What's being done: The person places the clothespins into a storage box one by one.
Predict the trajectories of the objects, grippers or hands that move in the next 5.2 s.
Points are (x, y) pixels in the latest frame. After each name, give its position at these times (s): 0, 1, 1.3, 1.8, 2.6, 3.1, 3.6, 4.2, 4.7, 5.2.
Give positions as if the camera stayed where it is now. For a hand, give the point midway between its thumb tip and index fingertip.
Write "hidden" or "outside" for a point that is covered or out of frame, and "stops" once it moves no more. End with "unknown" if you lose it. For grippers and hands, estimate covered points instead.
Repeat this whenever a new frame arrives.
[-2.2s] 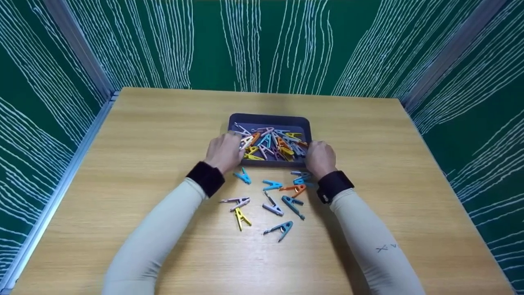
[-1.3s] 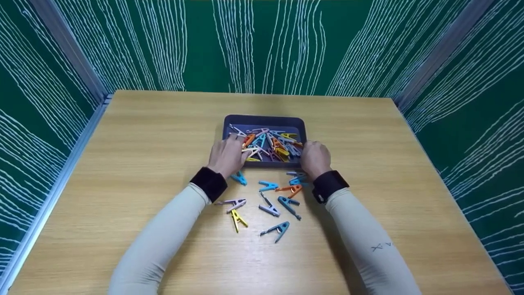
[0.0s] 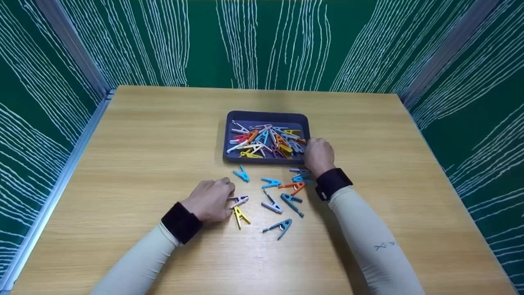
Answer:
pale pink clothespin: (240, 201) (248, 160) (256, 146) (261, 135) (265, 140) stops
bright blue clothespin: (242, 175) (242, 175) (242, 175) (242, 175) (242, 175) (242, 175) (244, 174) (250, 168) (249, 138) (248, 138)
left hand: (239, 203) (253, 166) (259, 150) (265, 141) (261, 153) (248, 167) (246, 170) (256, 170) (255, 143) (254, 139)

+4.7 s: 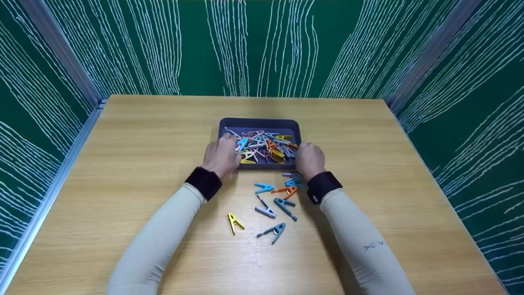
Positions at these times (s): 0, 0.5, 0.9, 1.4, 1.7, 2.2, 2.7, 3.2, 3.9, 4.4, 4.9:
yellow clothespin: (234, 222) (234, 222) (234, 222) (234, 222) (236, 218) (240, 211) (243, 205) (253, 162) (262, 153) stops
left hand: (248, 148) (246, 145) (243, 159) (246, 194) (250, 220) (246, 221) (241, 205) (253, 163) (263, 148) (267, 160) (274, 180)

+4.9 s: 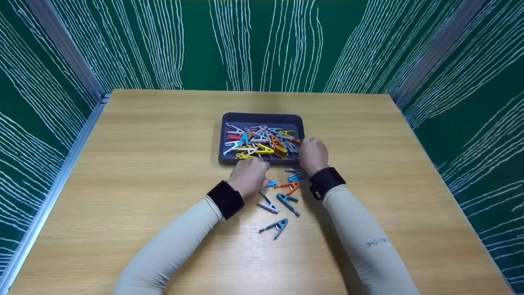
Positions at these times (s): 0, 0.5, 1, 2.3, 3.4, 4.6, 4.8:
bright blue clothespin: (271, 184) (270, 183) (266, 183) (239, 133) stops
left hand: (276, 175) (271, 179) (266, 179) (245, 138) (230, 146) stops
right hand: (314, 146) (315, 147) (314, 146) (315, 146) (315, 147) (312, 146) (311, 164)

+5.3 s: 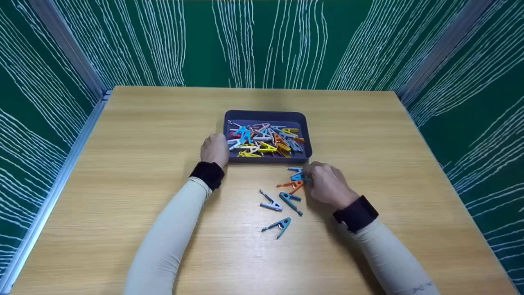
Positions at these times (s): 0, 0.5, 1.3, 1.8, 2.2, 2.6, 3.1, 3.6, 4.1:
bright blue clothespin: (299, 177) (304, 182) (297, 126) (297, 133) stops
right hand: (319, 178) (324, 181) (312, 128) (313, 133) (310, 149) (305, 171) (320, 177) (314, 172) (321, 177)

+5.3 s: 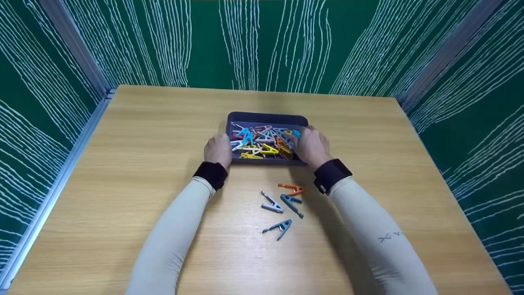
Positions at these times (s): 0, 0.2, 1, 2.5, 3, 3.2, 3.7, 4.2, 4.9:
dark teal clothespin: (291, 202) (291, 202) (291, 202) (293, 160) (285, 138) (284, 139) stops
right hand: (306, 134) (307, 135) (305, 185) (308, 166) (302, 144) (300, 142) (303, 150) (290, 185) (307, 203)

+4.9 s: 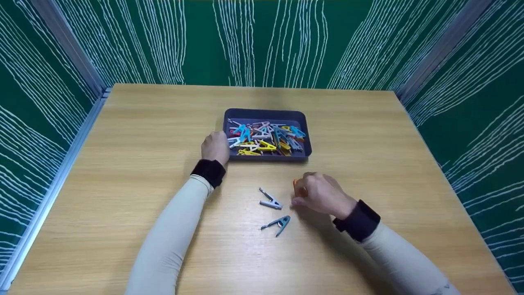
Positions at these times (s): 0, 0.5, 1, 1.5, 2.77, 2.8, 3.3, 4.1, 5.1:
orange clothespin: (296, 186) (298, 189) (296, 183) (290, 148) (269, 134) stops
left hand: (232, 138) (233, 138) (232, 138) (233, 138) (233, 138) (233, 138) (233, 139) (272, 170) (276, 191)
right hand: (305, 199) (312, 197) (314, 186) (306, 154) (319, 144) stops

